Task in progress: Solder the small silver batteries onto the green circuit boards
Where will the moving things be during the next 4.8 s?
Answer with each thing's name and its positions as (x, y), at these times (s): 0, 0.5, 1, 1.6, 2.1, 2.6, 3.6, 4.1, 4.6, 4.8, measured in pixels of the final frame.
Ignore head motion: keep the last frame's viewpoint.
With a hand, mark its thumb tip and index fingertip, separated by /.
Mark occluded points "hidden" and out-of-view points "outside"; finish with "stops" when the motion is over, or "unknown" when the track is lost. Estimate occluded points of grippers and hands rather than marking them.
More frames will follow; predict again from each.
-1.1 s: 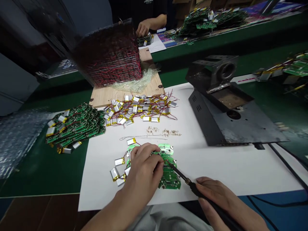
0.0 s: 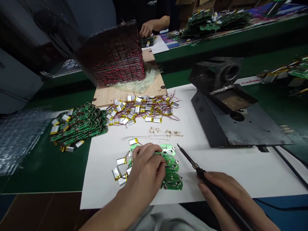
black soldering iron: (212, 185) (211, 186) (209, 194) (207, 197) (204, 201) (210, 187) (192, 178) (192, 177) (192, 176) (202, 175)
small silver battery with wires: (157, 120) (157, 120) (157, 120) (157, 120) (157, 120) (157, 120) (157, 120) (157, 120) (151, 121) hidden
left hand: (160, 161)/(166, 168) (160, 158)/(167, 161) (160, 160)/(163, 170) (161, 159)/(162, 171) (161, 159)/(161, 170) (162, 160)/(161, 171) (150, 137)/(154, 140) (156, 125)/(155, 128) (152, 123)/(155, 126) (153, 144)/(156, 149)
right hand: (205, 188)/(204, 177) (203, 187)/(203, 178) (204, 196)/(199, 183) (202, 192)/(195, 188) (198, 196)/(192, 193) (198, 189)/(192, 183) (181, 184)/(179, 180) unknown

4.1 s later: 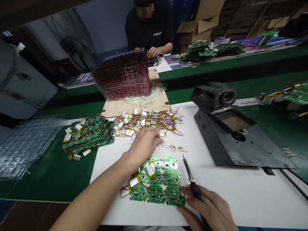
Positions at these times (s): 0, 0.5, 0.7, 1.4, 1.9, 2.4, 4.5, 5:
black soldering iron: (198, 196) (198, 195) (208, 195) (206, 199) (211, 200) (214, 184) outside hidden
left hand: (161, 139)/(160, 142) (157, 137)/(161, 140) (160, 158)/(162, 163) (171, 196)/(178, 198) (162, 183)/(167, 190) (164, 181)/(170, 189) (164, 186)/(170, 190) (164, 186)/(171, 191)

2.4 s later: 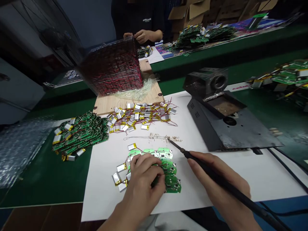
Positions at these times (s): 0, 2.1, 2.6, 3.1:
black soldering iron: (207, 169) (209, 220) hidden hidden
right hand: (191, 160)/(190, 155) (204, 214)/(198, 219) unknown

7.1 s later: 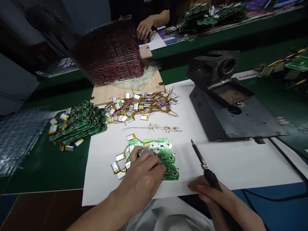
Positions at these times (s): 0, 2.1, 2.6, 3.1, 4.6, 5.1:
black soldering iron: (215, 185) hidden (277, 62) (239, 65) (276, 84) (288, 72)
left hand: (162, 168)/(165, 177) (140, 179)/(156, 148) (144, 183)/(155, 145) (147, 188)/(153, 151) unknown

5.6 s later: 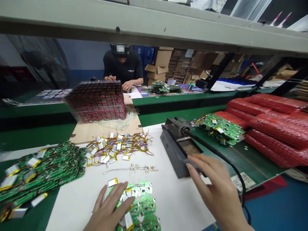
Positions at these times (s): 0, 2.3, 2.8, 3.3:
green circuit board panel: (135, 209) (120, 196) (21, 163) (26, 171)
left hand: outside/(133, 199) (116, 228)/(118, 197) (6, 201)/(21, 141) (11, 203)/(31, 148)

